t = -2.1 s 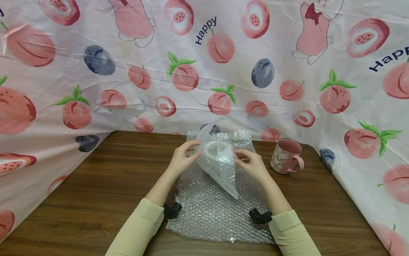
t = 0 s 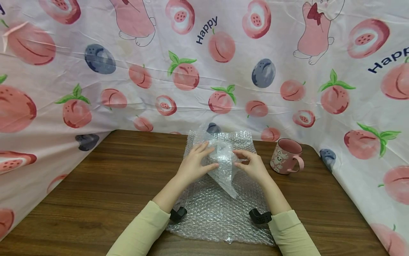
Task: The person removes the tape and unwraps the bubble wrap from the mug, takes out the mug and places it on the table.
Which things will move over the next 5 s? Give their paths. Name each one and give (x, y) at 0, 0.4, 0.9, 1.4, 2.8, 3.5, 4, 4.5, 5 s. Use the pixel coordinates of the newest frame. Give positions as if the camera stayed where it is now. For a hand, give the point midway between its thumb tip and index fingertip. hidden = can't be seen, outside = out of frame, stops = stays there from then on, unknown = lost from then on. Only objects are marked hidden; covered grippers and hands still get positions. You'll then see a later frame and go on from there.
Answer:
small clear bubble wrap sheet: (220, 162) (221, 162) (220, 162) (220, 161) (212, 161) (207, 166) (204, 167) (202, 170) (200, 175)
left hand: (210, 156) (210, 159) (209, 159) (206, 158) (190, 144) (179, 144) (172, 150) (166, 159) (157, 174)

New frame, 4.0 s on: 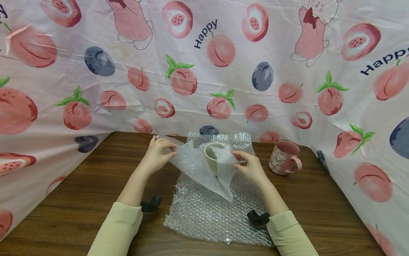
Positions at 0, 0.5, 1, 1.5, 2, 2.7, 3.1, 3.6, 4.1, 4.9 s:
small clear bubble wrap sheet: (203, 167) (201, 171) (199, 176) (198, 178) (197, 179) (196, 181) stops
left hand: (171, 150) (165, 160) (156, 175) (150, 183) (151, 182) (160, 180) (160, 184) unknown
right hand: (225, 159) (225, 158) (225, 159) (225, 158) (225, 159) (225, 159) (224, 159) (222, 157) (220, 155) (217, 149)

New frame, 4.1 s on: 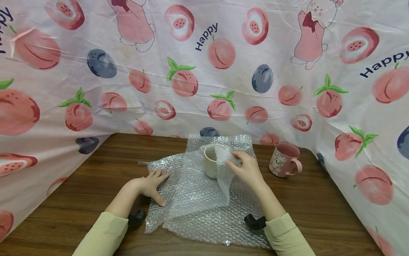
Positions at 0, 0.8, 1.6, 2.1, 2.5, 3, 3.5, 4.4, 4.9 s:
small clear bubble wrap sheet: (195, 185) (196, 185) (197, 185) (198, 185) (200, 185) (202, 185) (204, 185) stops
right hand: (221, 157) (217, 151) (227, 152) (229, 152) (234, 151) (240, 152) (247, 152) (255, 156) (260, 161)

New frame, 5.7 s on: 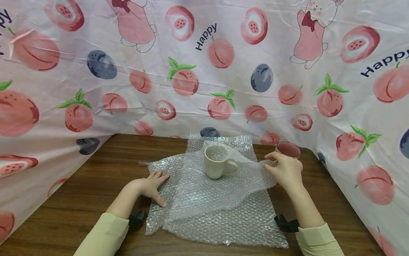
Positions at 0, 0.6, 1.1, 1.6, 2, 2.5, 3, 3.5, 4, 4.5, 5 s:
right hand: (257, 162) (248, 163) (238, 161) (225, 158) (223, 157) (223, 157) (223, 156) (224, 155) (225, 152) (228, 149) (234, 146)

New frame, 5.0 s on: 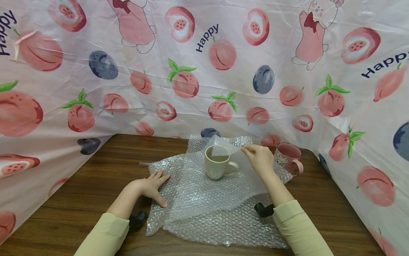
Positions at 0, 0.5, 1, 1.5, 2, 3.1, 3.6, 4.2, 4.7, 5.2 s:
right hand: (234, 147) (238, 146) (241, 147) (245, 149) (245, 147) (234, 157) (234, 160) (234, 166) (233, 171) unknown

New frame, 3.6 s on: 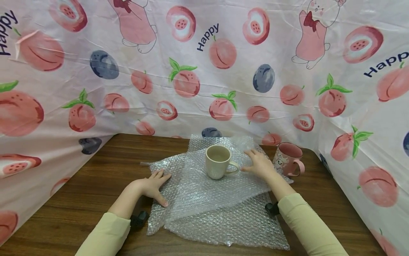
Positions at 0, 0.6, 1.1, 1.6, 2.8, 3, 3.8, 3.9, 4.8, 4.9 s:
right hand: (235, 159) (235, 166) (234, 170) unknown

